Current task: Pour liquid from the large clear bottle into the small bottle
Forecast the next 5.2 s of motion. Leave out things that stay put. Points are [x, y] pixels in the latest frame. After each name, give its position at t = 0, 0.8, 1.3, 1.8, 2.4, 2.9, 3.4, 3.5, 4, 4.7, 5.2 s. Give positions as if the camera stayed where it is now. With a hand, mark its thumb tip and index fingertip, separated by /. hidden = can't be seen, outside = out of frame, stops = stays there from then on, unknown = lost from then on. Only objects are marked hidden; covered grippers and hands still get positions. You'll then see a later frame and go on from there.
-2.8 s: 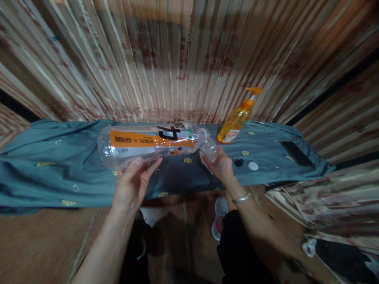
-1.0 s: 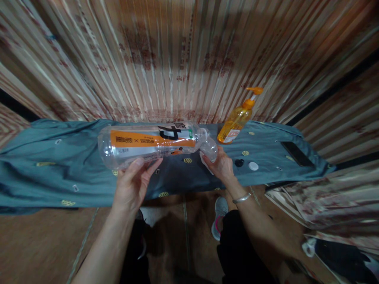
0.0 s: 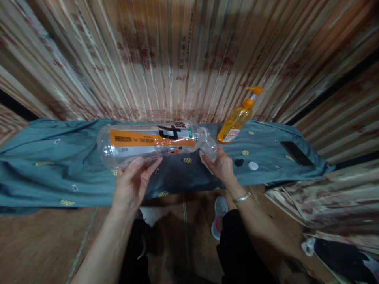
left hand: [147, 157]/[136, 156] [146, 157]/[137, 156] [147, 156]/[135, 157] [146, 157]/[136, 157] [148, 157]/[137, 160] [148, 157]/[136, 164] [147, 158]/[136, 163] [147, 158]/[136, 164] [147, 158]/[137, 161] [146, 157]/[136, 157] [146, 157]/[136, 158]

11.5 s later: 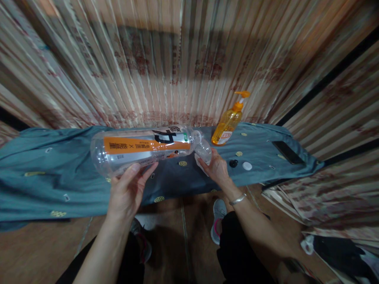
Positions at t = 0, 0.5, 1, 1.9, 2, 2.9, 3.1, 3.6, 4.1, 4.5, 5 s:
left hand: [142, 162]/[133, 161] [142, 162]/[134, 156] [144, 162]/[134, 154] [144, 160]/[136, 155] [144, 160]/[135, 154] [144, 160]/[135, 153] [144, 161]/[136, 160] [144, 160]/[135, 159] [144, 161]/[135, 162] [143, 161]/[135, 159] [143, 161]/[132, 152]

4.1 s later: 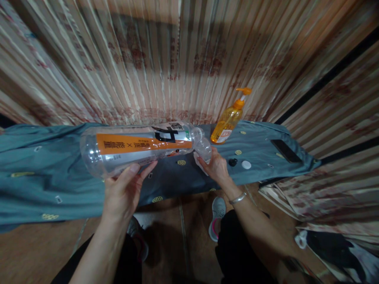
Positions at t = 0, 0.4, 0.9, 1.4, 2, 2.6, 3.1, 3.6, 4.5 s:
left hand: [141, 162]/[131, 163] [140, 162]/[132, 159] [140, 162]/[129, 152] [141, 162]/[126, 154] [140, 162]/[128, 158] [140, 162]/[128, 163] stops

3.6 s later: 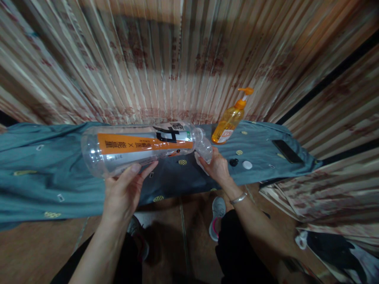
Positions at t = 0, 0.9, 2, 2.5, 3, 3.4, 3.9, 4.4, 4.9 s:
left hand: [141, 162]/[131, 161] [142, 162]/[130, 162] [143, 163]/[132, 162] [141, 162]/[130, 163] [143, 163]/[128, 160] [141, 164]/[128, 161] [141, 164]/[127, 159] [142, 164]/[123, 149] [141, 165]/[127, 161]

